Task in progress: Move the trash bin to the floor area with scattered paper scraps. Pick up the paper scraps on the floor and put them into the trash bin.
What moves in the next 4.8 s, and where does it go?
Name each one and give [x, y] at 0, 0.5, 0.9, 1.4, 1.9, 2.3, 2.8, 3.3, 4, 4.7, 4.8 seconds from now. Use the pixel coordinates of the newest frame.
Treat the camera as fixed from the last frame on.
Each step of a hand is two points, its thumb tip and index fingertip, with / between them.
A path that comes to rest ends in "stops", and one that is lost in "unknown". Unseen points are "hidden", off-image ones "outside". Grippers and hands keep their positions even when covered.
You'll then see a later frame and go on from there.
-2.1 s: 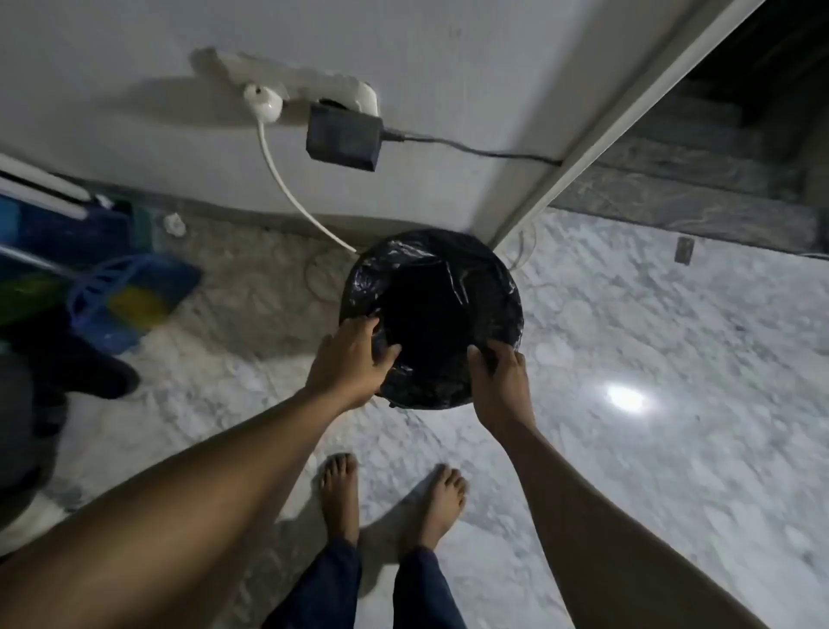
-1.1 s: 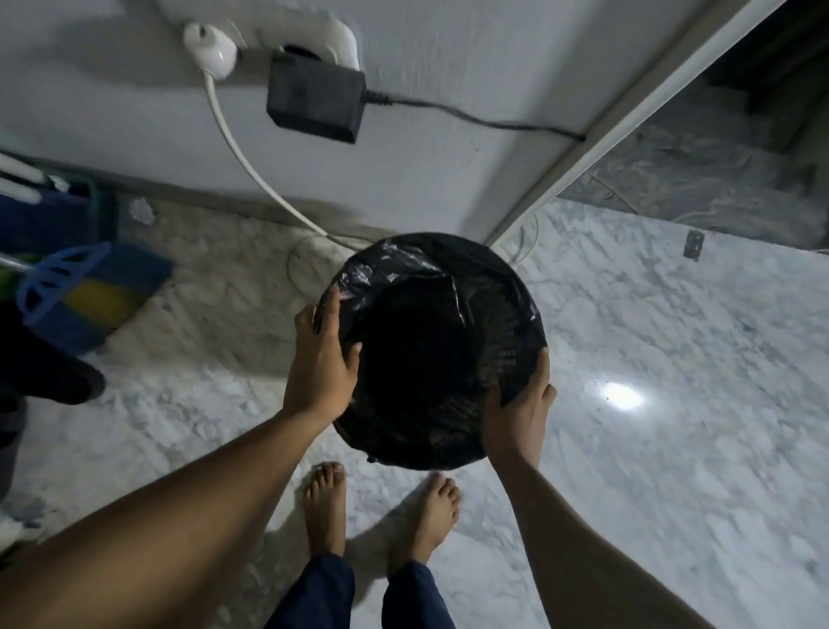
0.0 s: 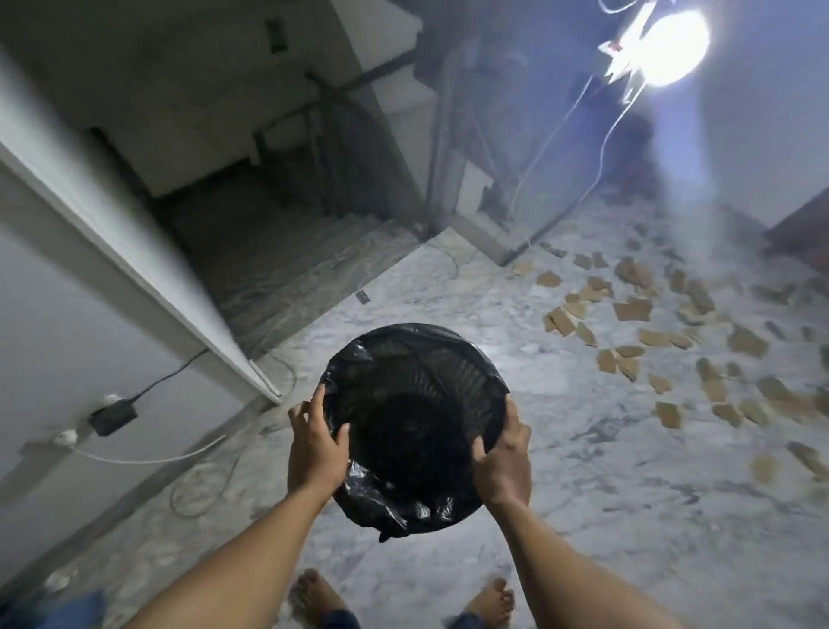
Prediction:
black mesh trash bin with liner: [413, 429] [687, 399] [749, 294] [762, 231] [733, 226] [673, 226] [630, 214] [621, 216] [619, 224] stops
bunch of brown cardboard scraps: hidden hidden hidden hidden hidden [570, 312] [570, 312] [570, 312] [570, 312] [579, 314] [582, 325]
left hand: [349, 426]/[323, 388] [616, 366]/[600, 323] [666, 267]/[676, 232] [706, 207]/[711, 187] [693, 211]/[692, 200] [646, 214]/[644, 204] [603, 205]/[606, 193] [609, 202]/[596, 196] [581, 321]/[575, 300] [564, 321]/[560, 313] [557, 323]/[556, 316]
right hand: [478, 433]/[508, 392] [748, 426]/[794, 407] [808, 321]/outside [804, 257]/outside [752, 257]/[774, 257] [690, 248]/[705, 252] [650, 222]/[658, 224] [631, 232]/[635, 229] [578, 301]/[581, 300] [585, 312]/[585, 311] [585, 320]/[589, 322]

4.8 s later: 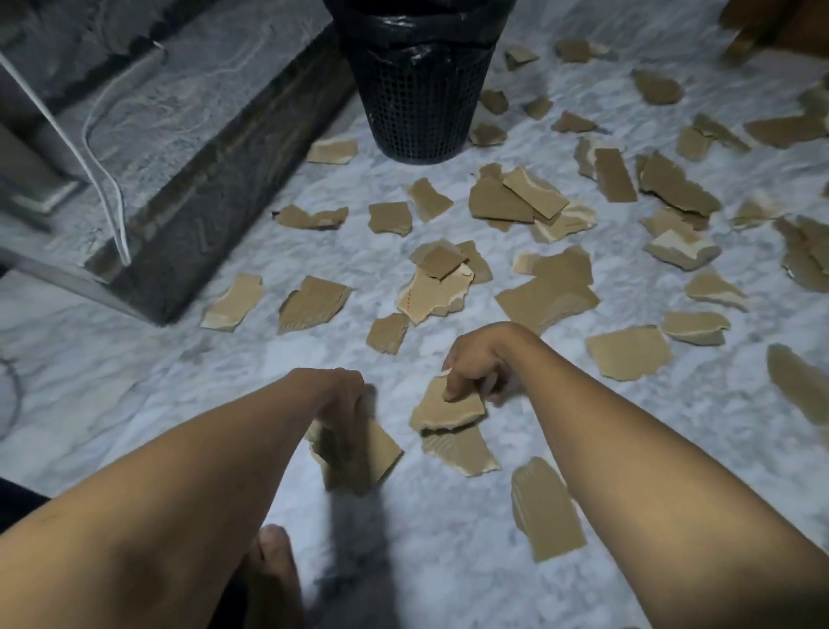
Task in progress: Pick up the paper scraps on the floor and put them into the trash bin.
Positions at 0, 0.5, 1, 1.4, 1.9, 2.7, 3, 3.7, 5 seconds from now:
bunch of brown cardboard scraps: [359, 454] [358, 439] [345, 364] [336, 315] [335, 315] [286, 304] [288, 300] [435, 294] [373, 284]
bunch of brown cardboard scraps: [446, 406] [458, 438] [403, 363] [391, 357] [388, 361] [428, 294] [426, 292] [524, 263] [447, 279]
left hand: [356, 454]/[358, 417] [356, 435]/[364, 387] [357, 375]/[318, 341] [349, 311]/[303, 294] [343, 318]/[299, 296] [299, 300]/[247, 291] [293, 299]/[255, 292] [461, 288]/[412, 274] [347, 294]/[341, 280]
right hand: [442, 398]/[458, 392] [442, 438]/[442, 390] [403, 362]/[396, 329] [393, 360]/[382, 325] [394, 359]/[378, 328] [420, 271]/[445, 251] [423, 274]/[444, 251] [508, 241]/[543, 239] [448, 288]/[451, 248]

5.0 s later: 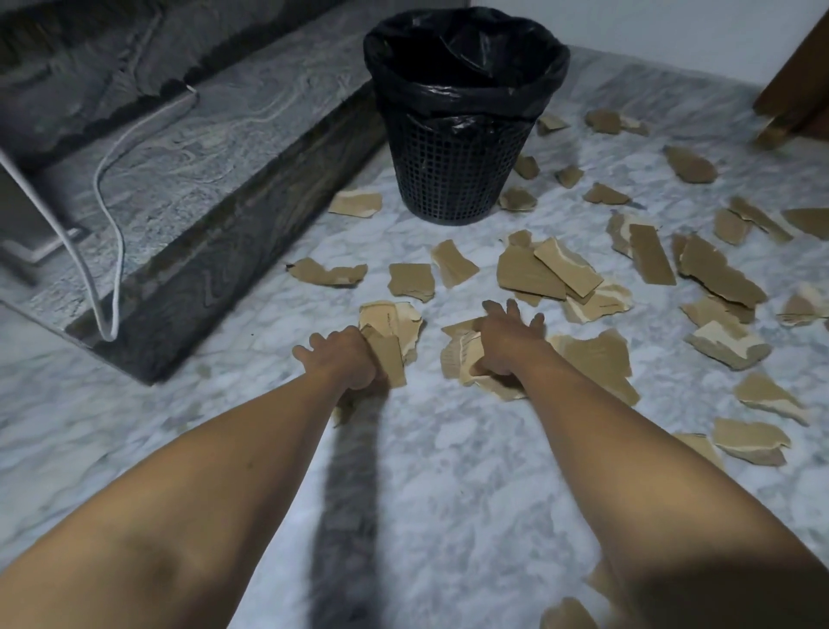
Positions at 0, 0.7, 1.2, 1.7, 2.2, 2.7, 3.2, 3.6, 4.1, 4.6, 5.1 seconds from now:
bunch of brown cardboard scraps: [385, 348] [355, 280] [349, 280] [347, 289] [348, 287] [372, 208] [368, 213] [368, 204] [404, 311] [574, 452] [681, 564]
bunch of brown cardboard scraps: [469, 357] [449, 361] [441, 355] [402, 310] [402, 302] [437, 282] [441, 280] [433, 274] [448, 336] [700, 522] outside
left hand: [359, 369]/[353, 350] [362, 292]/[329, 265] [361, 301]/[325, 277] [361, 301]/[327, 289] [360, 303]/[325, 285] [383, 223]/[350, 197] [382, 224]/[347, 202] [378, 222]/[328, 193] [393, 331]/[360, 290] [582, 472]/[547, 424] [665, 586]/[655, 522]
right hand: [471, 371]/[476, 324] [464, 367]/[455, 332] [458, 358]/[447, 328] [413, 325]/[403, 272] [411, 317]/[405, 257] [420, 289]/[452, 254] [421, 289]/[456, 242] [419, 284]/[451, 253] [463, 349]/[464, 333] [660, 521]/[698, 494] outside

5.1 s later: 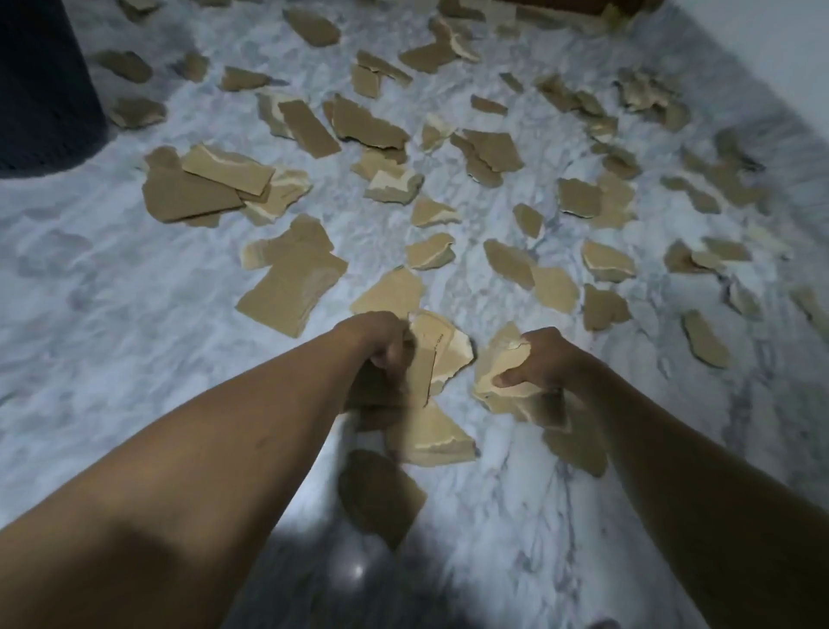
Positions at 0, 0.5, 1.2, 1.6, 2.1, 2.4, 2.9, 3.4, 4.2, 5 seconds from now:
bunch of brown cardboard scraps: [412, 366] [394, 369] [406, 352] [356, 380] [326, 441] [411, 476] [421, 492] [309, 361] [315, 283] [324, 254]
bunch of brown cardboard scraps: [513, 376] [493, 377] [576, 428] [514, 412] [439, 425] [457, 376] [422, 350] [396, 318] [390, 322] [418, 280]
left hand: [404, 388]/[391, 349] [402, 385]/[365, 351] [430, 366]/[393, 347] [381, 399]/[345, 369] [339, 467]/[312, 431] [389, 500]/[395, 438] [380, 496]/[419, 437] [312, 394]/[304, 348] [293, 302]/[286, 281] [305, 275]/[294, 233]
right hand: [487, 386]/[520, 343] [471, 375]/[520, 334] [544, 424]/[593, 402] [481, 421]/[502, 380] [405, 444]/[441, 399] [423, 387]/[464, 345] [396, 367]/[425, 310] [401, 346]/[389, 291] [396, 349]/[391, 293] [410, 294]/[418, 241]

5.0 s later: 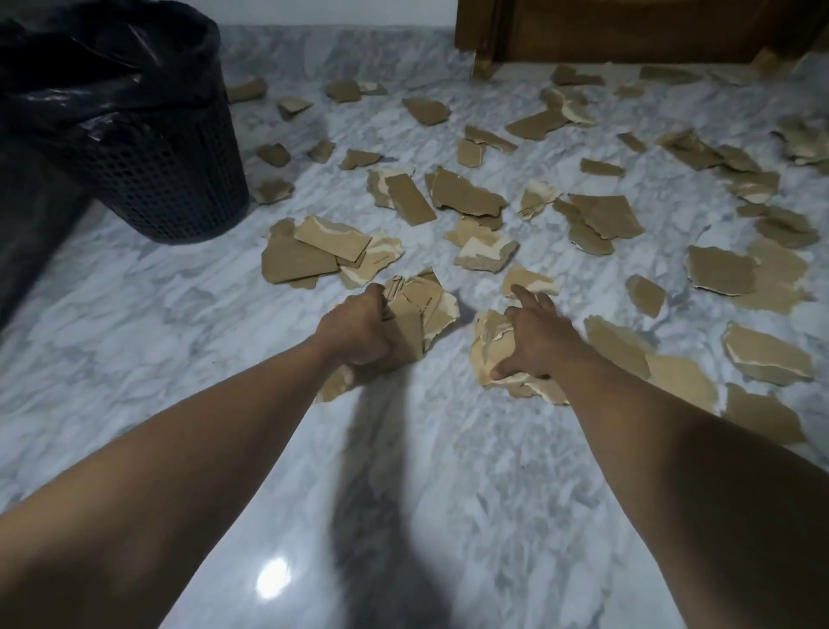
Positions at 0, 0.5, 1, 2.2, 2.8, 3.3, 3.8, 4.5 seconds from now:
bunch of brown cardboard scraps: [404, 324] [402, 311] [405, 312] [405, 296] [264, 216] [238, 259] [227, 253] [296, 259]
bunch of brown cardboard scraps: [503, 359] [506, 358] [514, 327] [455, 345] [312, 215] [325, 235] [346, 211] [391, 229]
left hand: [382, 345]/[378, 302] [391, 335]/[385, 300] [393, 333]/[378, 290] [386, 318]/[371, 296] [253, 205]/[234, 195] [248, 256]/[236, 253] [248, 250]/[230, 251] [282, 283]/[295, 237]
right hand: [491, 375]/[506, 315] [488, 375]/[512, 322] [495, 344]/[523, 290] [449, 367]/[480, 319] [288, 233]/[316, 203] [298, 235]/[328, 221] [316, 210]/[354, 192] [363, 226]/[404, 217]

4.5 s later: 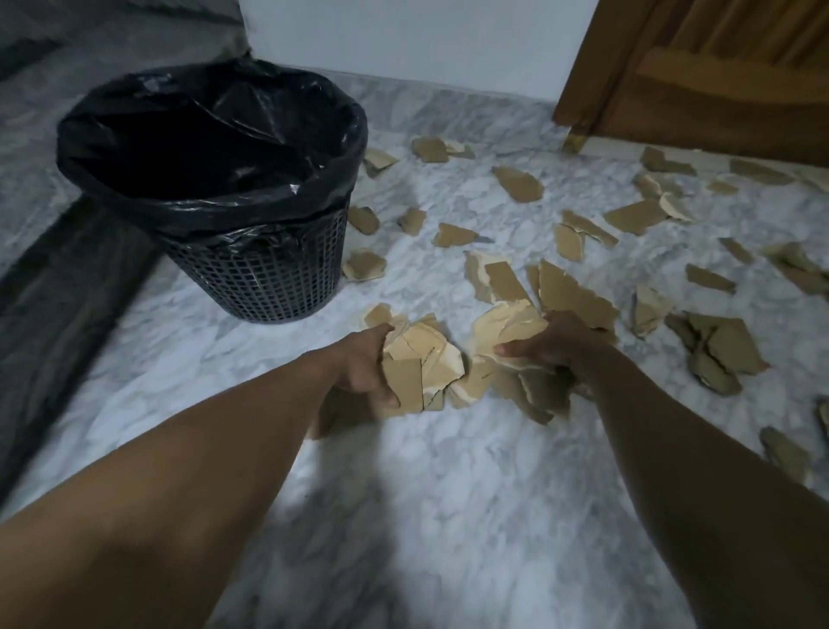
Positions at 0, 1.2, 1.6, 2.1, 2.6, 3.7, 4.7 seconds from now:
bunch of brown cardboard scraps: [405, 372] [298, 383] [382, 379] [385, 381] [301, 400] [300, 375] [412, 333]
bunch of brown cardboard scraps: [518, 353] [465, 358] [508, 377] [475, 390] [485, 416] [448, 327] [500, 332]
left hand: [393, 406]/[401, 340] [313, 399]/[300, 368] [402, 390]/[387, 369] [411, 391]/[393, 369] [318, 417]/[311, 399] [316, 388]/[299, 372] [446, 337]/[399, 310]
right hand: [494, 352]/[526, 334] [439, 358]/[470, 332] [479, 388]/[509, 361] [463, 412]/[466, 341] [456, 436]/[490, 372] [423, 335]/[442, 317] [467, 336]/[499, 300]

